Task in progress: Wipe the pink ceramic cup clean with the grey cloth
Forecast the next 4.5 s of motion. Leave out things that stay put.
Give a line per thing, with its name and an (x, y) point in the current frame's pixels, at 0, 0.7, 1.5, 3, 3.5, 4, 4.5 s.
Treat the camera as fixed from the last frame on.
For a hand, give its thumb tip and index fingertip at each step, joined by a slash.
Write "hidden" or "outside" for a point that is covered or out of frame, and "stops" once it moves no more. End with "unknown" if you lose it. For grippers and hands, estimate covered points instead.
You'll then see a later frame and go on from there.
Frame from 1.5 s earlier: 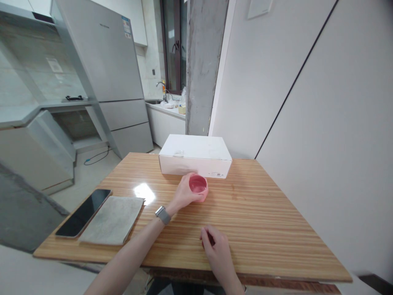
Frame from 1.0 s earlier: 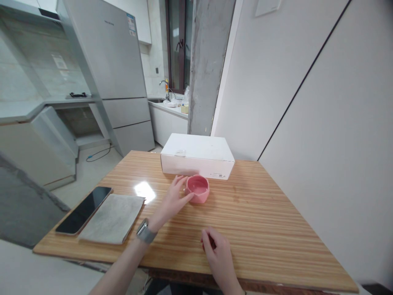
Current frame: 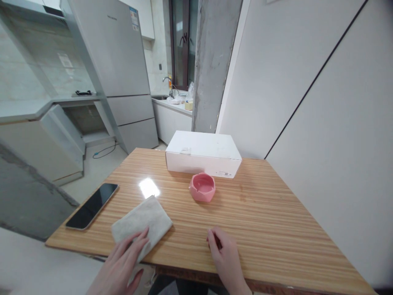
grey cloth: (142, 225) (186, 235) (260, 204) (213, 185) (216, 187) (215, 192) (214, 186)
left hand: (136, 261)/(149, 239) (199, 269)/(213, 255) (207, 201)/(200, 173) (207, 190)/(200, 171) (195, 176)/(207, 182) (196, 177)/(210, 184) (198, 180)/(203, 188)
right hand: (208, 231)/(206, 243) (203, 223)/(187, 232) (269, 201)/(268, 198) (208, 195)/(201, 197) (210, 196)/(208, 203) (206, 210)/(207, 213) (209, 194)/(208, 205)

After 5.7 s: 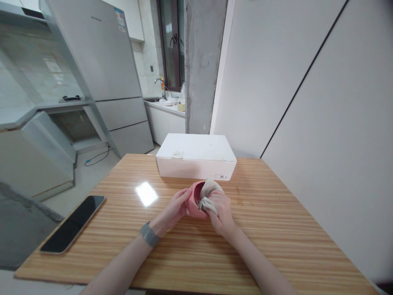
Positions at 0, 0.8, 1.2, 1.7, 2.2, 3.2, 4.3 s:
pink ceramic cup: hidden (193, 203) (193, 193) (194, 202) (196, 203) (188, 199) (189, 201)
grey cloth: (211, 195) (207, 201) (204, 194) (209, 203) (209, 197) (200, 196) (203, 200)
right hand: (205, 205)/(206, 216) (197, 220)/(200, 225) (199, 210)/(193, 210) (204, 223)/(201, 226) (206, 212)/(209, 221) (193, 215)/(197, 219) (196, 222)/(198, 223)

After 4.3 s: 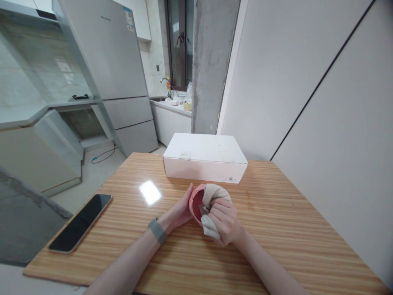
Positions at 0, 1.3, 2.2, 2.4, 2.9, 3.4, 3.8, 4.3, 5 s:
left hand: (195, 185)/(211, 196) (198, 188)/(208, 191) (195, 186)/(209, 189) (197, 188)/(208, 190) (198, 189)/(207, 187) (199, 191)/(207, 195) stops
right hand: (207, 228)/(208, 229) (213, 214)/(215, 221) (211, 219)/(211, 223) (211, 221)/(211, 225) (210, 214)/(211, 220) (209, 220)/(208, 223) (213, 215)/(215, 220) (213, 216)/(214, 221) (210, 218)/(212, 224)

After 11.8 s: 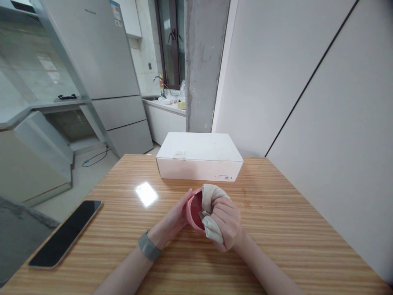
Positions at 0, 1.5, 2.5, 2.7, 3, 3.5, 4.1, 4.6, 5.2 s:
pink ceramic cup: (196, 211) (193, 211) (199, 202) (198, 206) (199, 211) (200, 202) (195, 210) (199, 206) (199, 204)
grey cloth: (212, 208) (210, 209) (214, 200) (215, 203) (214, 206) (215, 199) (210, 207) (214, 202) (214, 202)
left hand: (194, 190)/(205, 196) (191, 190)/(202, 197) (190, 190)/(200, 194) (190, 187)/(201, 196) (194, 191)/(208, 202) (197, 193)/(205, 188) (191, 190)/(201, 198) (193, 191)/(202, 191) (192, 188)/(209, 192)
right hand: (210, 229)/(210, 232) (208, 232)/(209, 236) (209, 216)/(210, 224) (214, 221)/(215, 229) (214, 224)/(217, 231) (214, 215)/(215, 222) (210, 229)/(213, 234) (212, 219)/(213, 227) (211, 219)/(211, 228)

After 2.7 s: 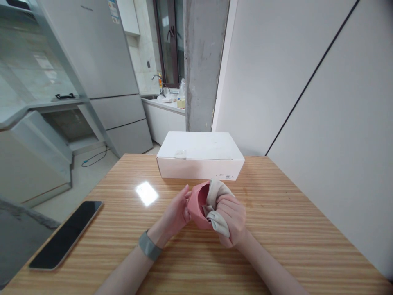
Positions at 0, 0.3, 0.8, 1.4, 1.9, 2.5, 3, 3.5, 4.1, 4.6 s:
grey cloth: (217, 202) (217, 205) (217, 198) (213, 206) (216, 201) (216, 201) (217, 207) (218, 195) (226, 195) (227, 180)
left hand: (191, 187)/(203, 195) (195, 191)/(210, 201) (199, 193)/(207, 188) (193, 189)/(202, 197) (195, 190)/(204, 191) (194, 188)/(211, 192) (196, 192)/(209, 199) (199, 191)/(207, 189) (208, 210)/(206, 186) (195, 202)/(204, 192)
right hand: (217, 221)/(217, 229) (217, 223)/(220, 231) (216, 214)/(217, 222) (212, 229)/(215, 233) (214, 219)/(216, 227) (213, 219)/(213, 227) (220, 226)/(224, 236) (216, 212)/(215, 221) (235, 189)/(227, 195) (228, 181)/(221, 182)

